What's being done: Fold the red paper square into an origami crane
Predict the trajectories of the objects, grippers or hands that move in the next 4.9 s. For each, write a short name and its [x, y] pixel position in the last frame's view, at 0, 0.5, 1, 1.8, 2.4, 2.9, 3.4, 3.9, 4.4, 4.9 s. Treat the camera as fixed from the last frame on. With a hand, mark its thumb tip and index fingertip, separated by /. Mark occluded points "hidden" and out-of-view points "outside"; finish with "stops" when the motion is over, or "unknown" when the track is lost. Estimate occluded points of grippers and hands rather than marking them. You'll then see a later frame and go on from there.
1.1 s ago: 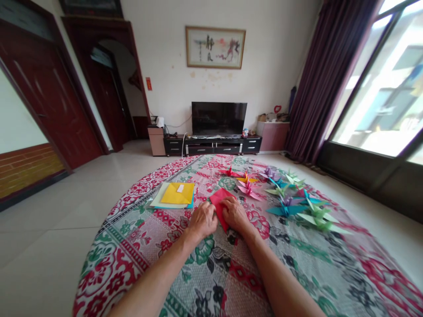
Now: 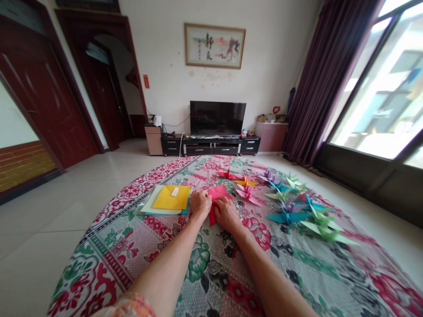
red origami paper: [217, 197] [216, 200] [216, 199] [217, 199] [216, 198] [216, 198] [216, 198] [216, 198] [214, 201] [216, 209]
left hand: [208, 195]/[207, 195] [209, 223]/[210, 229] [209, 224]/[210, 232] [211, 227]/[210, 233] [211, 220]/[205, 226] [209, 224]/[207, 227] [210, 224]/[207, 229] [211, 230]/[205, 231] [210, 214]/[206, 221] [198, 200]/[194, 197]
right hand: [217, 207]/[213, 205] [217, 206]/[213, 205] [217, 207]/[213, 205] [217, 207]/[213, 205] [216, 207]/[213, 205] [216, 207]/[213, 205] [216, 208]/[213, 205] [217, 208]/[215, 199] [212, 205]/[223, 192] [230, 212]/[227, 193]

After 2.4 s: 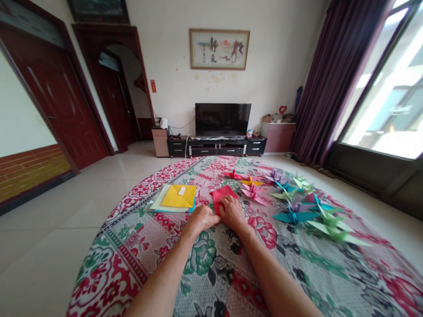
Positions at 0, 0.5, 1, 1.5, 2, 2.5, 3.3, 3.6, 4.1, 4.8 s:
red origami paper: [222, 197] [222, 197] [221, 197] [221, 197] [219, 200] [222, 207] [222, 209] [213, 198] [213, 194] [220, 200]
left hand: [217, 218]/[211, 224] [215, 222]/[213, 225] [216, 221]/[213, 227] [217, 228]/[212, 228] [215, 212]/[212, 219] [204, 199]/[200, 196] [205, 199]/[205, 206] [201, 194]/[201, 201] [199, 195]/[201, 197] [205, 206]/[209, 191]
right hand: [222, 206]/[219, 204] [222, 206]/[219, 204] [221, 206]/[218, 203] [222, 206]/[221, 198] [218, 204]/[228, 191] [236, 211]/[232, 192] [238, 205]/[239, 189] [220, 208]/[219, 198] [223, 211]/[217, 211] [236, 211]/[229, 213]

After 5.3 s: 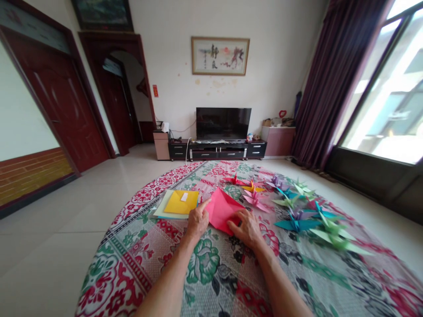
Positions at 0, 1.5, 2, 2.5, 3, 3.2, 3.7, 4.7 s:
left hand: [205, 210]/[211, 199] [214, 227]/[220, 225] [207, 221]/[215, 215] [207, 219]/[219, 210] [209, 218]/[222, 213] [208, 219]/[222, 214] [213, 223]/[221, 224] [215, 203]/[214, 196]
right hand: [231, 221]/[232, 219] [242, 224]/[234, 221] [243, 225]/[235, 217] [245, 224]/[237, 217] [244, 224]/[236, 217] [244, 225]/[236, 217] [243, 226]/[230, 223] [243, 215]/[239, 219]

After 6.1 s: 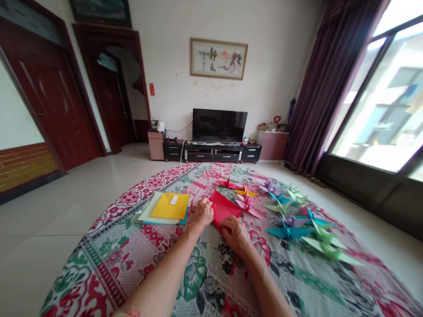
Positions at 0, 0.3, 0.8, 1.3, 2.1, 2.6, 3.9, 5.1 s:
left hand: [210, 208]/[213, 206] [215, 208]/[214, 207] [213, 210]/[216, 207] [217, 214]/[218, 212] [220, 215]/[218, 206] stops
right hand: [224, 227]/[217, 228] [227, 231]/[224, 228] [229, 232]/[224, 226] [228, 235]/[229, 222] [227, 235]/[230, 221] [225, 235]/[229, 221] [225, 236]/[231, 216] [227, 232]/[233, 217]

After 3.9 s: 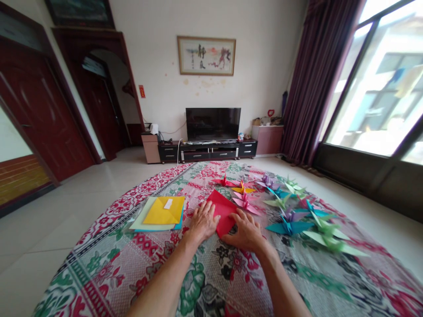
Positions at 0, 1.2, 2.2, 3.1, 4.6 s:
right hand: [224, 237]/[229, 215] [225, 233]/[231, 217] [223, 237]/[224, 222] [220, 233]/[225, 221] [219, 234]/[215, 233]

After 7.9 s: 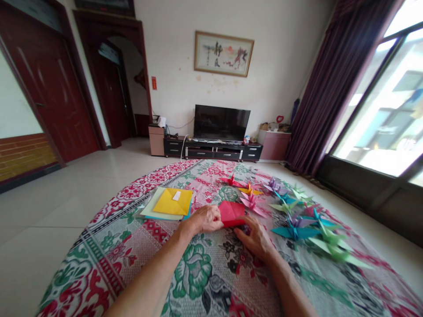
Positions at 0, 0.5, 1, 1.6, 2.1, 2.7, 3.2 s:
red origami paper: [230, 214] [231, 218] [232, 218] [232, 217] [232, 218] [233, 218] [228, 223]
left hand: [220, 224]/[216, 227] [223, 224]/[216, 230] [224, 223]/[225, 222] [224, 224]/[229, 220] [225, 224]/[228, 222] [224, 223]/[228, 221] [226, 226]/[223, 216]
right hand: [237, 228]/[234, 223] [238, 220]/[240, 228] [237, 221]/[241, 228] [237, 221]/[241, 227] [238, 220]/[238, 224] [236, 222]/[238, 219] [237, 218]/[236, 208]

